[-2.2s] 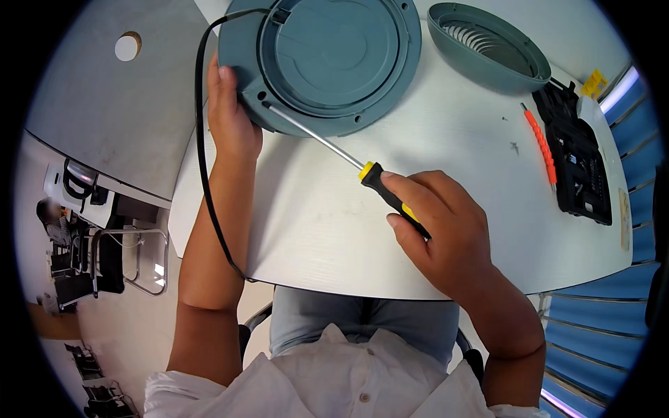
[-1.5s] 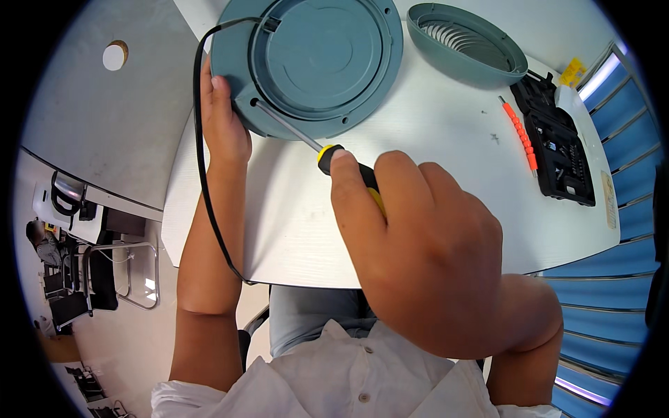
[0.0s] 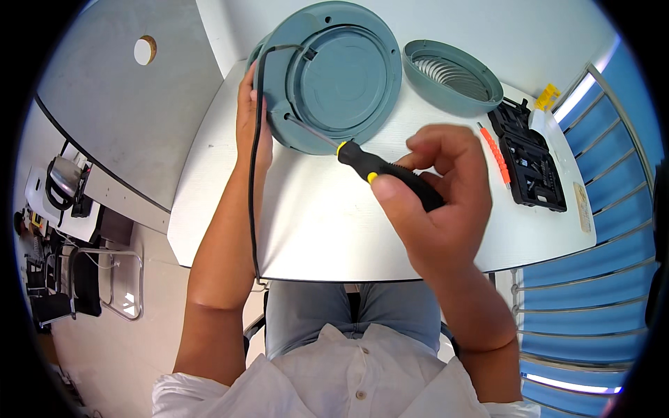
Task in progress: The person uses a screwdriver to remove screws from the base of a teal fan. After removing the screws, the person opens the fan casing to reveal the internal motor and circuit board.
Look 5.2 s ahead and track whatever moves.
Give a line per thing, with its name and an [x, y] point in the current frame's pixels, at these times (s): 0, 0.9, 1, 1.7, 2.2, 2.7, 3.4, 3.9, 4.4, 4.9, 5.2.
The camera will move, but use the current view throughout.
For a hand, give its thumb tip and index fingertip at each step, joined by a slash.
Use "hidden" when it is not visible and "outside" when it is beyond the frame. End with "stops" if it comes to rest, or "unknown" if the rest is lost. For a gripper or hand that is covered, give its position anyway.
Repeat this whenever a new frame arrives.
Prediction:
black and yellow screwdriver: [348, 153] [361, 157] [361, 154] [355, 159] [350, 143] [340, 149] [359, 144] [358, 146] [362, 144] [361, 148] [353, 155]
left hand: [258, 87]/[262, 60] [245, 87]/[252, 67] stops
right hand: [369, 185]/[410, 144] [353, 208]/[394, 179] [354, 207]/[394, 177] [347, 257]/[392, 170] [377, 201]/[391, 169] [382, 205]/[412, 168] [370, 212]/[406, 165] [382, 207]/[409, 161] [372, 205]/[414, 154] [374, 206]/[411, 156] [364, 228]/[404, 170]

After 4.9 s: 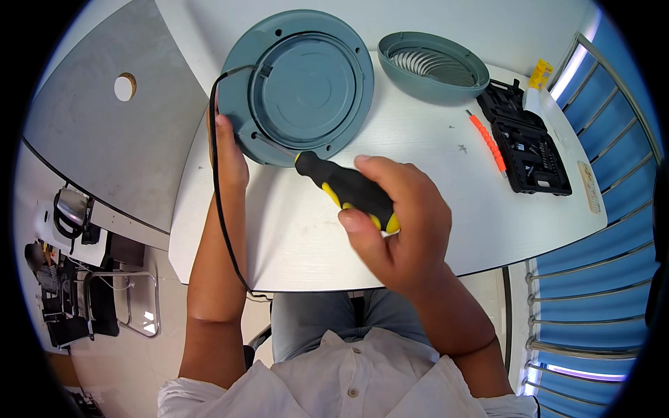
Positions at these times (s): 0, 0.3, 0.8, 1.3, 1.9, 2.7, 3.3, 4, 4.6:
black and yellow screwdriver: [306, 163] [305, 169] [309, 165] [332, 163] [325, 160] [295, 182] [307, 168] [299, 169] [302, 174]
left hand: [215, 111]/[225, 90] [215, 112]/[225, 91] [219, 113]/[229, 88] [239, 115]/[234, 92] [232, 114]/[232, 92] [221, 116]/[226, 95] [220, 116]/[225, 93] [230, 114]/[223, 94] [229, 114]/[221, 92]
right hand: [330, 219]/[361, 163] [325, 241]/[360, 178] [338, 236]/[378, 169] [390, 196]/[417, 160] [382, 213]/[416, 158] [327, 255]/[333, 217] [333, 235]/[372, 176] [339, 222]/[352, 194] [340, 231]/[354, 205]

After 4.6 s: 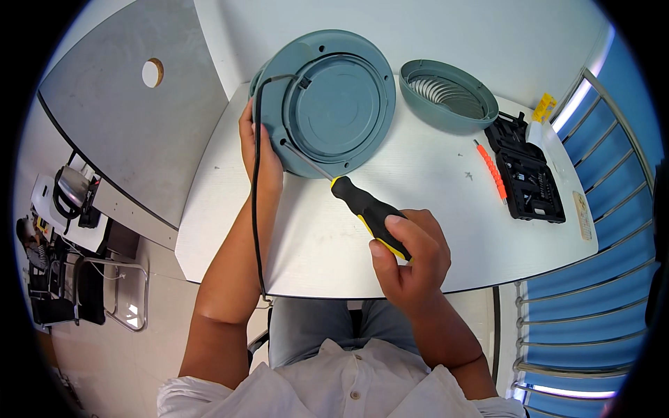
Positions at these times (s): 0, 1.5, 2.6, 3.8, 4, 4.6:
black and yellow screwdriver: [341, 186] [341, 188] [330, 179] [350, 192] [373, 204] [443, 196]
small metal screw: hidden hidden hidden hidden [282, 156] [338, 164]
left hand: [260, 119]/[253, 97] [254, 122]/[258, 100] [262, 122]/[259, 100] [269, 125]/[261, 101] [265, 122]/[255, 100] [324, 171]/[321, 152]
right hand: [368, 241]/[389, 218] [370, 244]/[386, 222] [369, 238]/[380, 205] [392, 245]/[415, 221] [432, 266]/[456, 230] [494, 207]/[484, 196]

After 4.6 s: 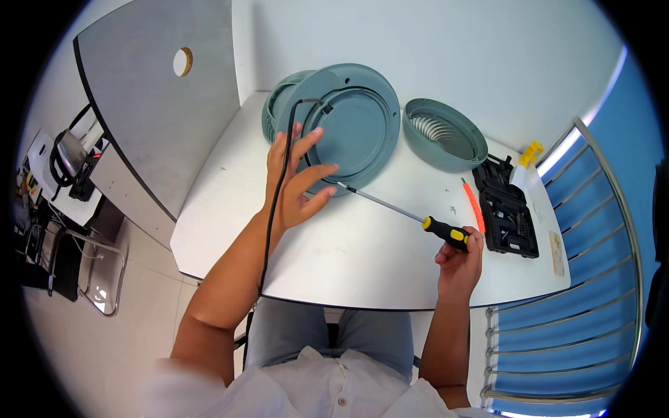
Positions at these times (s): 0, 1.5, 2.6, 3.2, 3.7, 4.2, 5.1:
black and yellow screwdriver: [430, 225] [466, 149] [415, 204] [396, 209] [393, 216] [376, 224] [370, 231]
small metal screw: [342, 185] hidden [276, 193] stops
left hand: [331, 189]/[333, 172] [264, 214]/[268, 209] [268, 197]/[270, 192] [266, 195]/[269, 190] [271, 119]/[254, 88] [276, 123]/[250, 94] [275, 123]/[248, 92]
right hand: [474, 238]/[466, 228] [507, 175]/[505, 167] [461, 213]/[471, 196] [413, 239]/[431, 220] [418, 253]/[417, 225] [401, 263]/[398, 240] [385, 258]/[386, 257]

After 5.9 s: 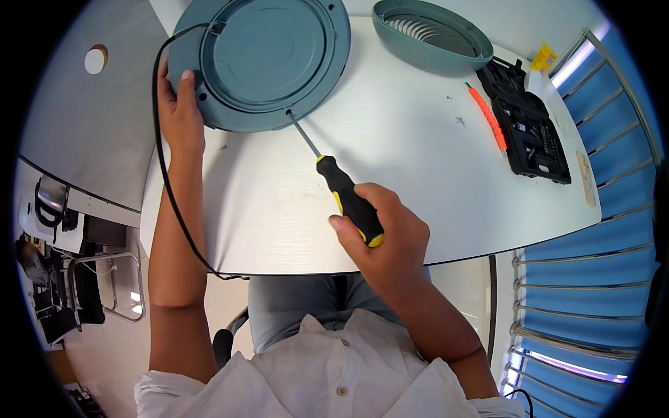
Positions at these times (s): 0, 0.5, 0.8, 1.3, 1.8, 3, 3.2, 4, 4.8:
black and yellow screwdriver: [326, 165] [330, 166] [330, 162] [334, 160] [338, 159] [339, 156] [338, 156] [340, 159] [337, 167]
left hand: [187, 70]/[174, 55] [191, 69]/[175, 53] [200, 67]/[176, 52] [195, 70]/[186, 71] [193, 72]/[183, 70] [189, 74]/[177, 71] [188, 75]/[177, 72] [187, 73]/[183, 70] [180, 71]/[176, 66]
right hand: [330, 220]/[355, 197] [346, 225]/[381, 174] [353, 212]/[370, 184] [351, 213]/[374, 179] [356, 209]/[389, 165] [357, 212]/[382, 177] [347, 218]/[377, 172] [353, 217]/[387, 175] [348, 227]/[364, 187]

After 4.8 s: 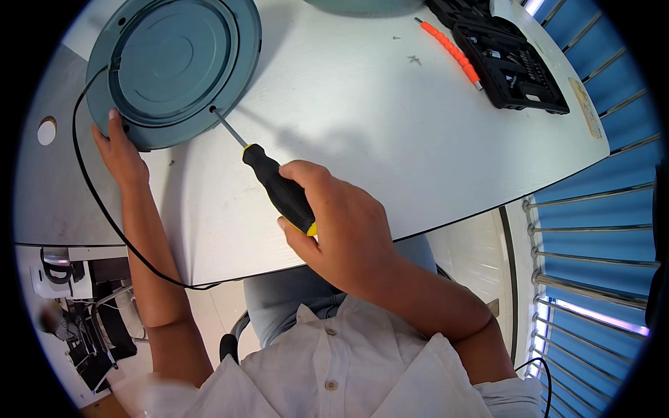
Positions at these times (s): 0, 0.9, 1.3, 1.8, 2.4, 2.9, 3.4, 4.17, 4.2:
black and yellow screwdriver: [254, 155] [256, 146] [261, 143] [265, 142] [263, 146] [256, 145] [253, 145] [260, 145] [259, 144]
left hand: [111, 111]/[110, 105] [113, 112]/[111, 110] [116, 112]/[110, 111] [116, 111]/[114, 106] [115, 110]/[112, 111] [118, 108]/[112, 106] [120, 107]/[119, 104] [128, 104]/[125, 97] [128, 104]/[125, 97]
right hand: [288, 216]/[288, 169] [298, 202]/[298, 130] [293, 209]/[323, 124] [304, 195]/[336, 116] [302, 199]/[328, 120] [289, 210]/[320, 142] [293, 198]/[318, 142] [301, 196]/[341, 109] [300, 193]/[343, 106]

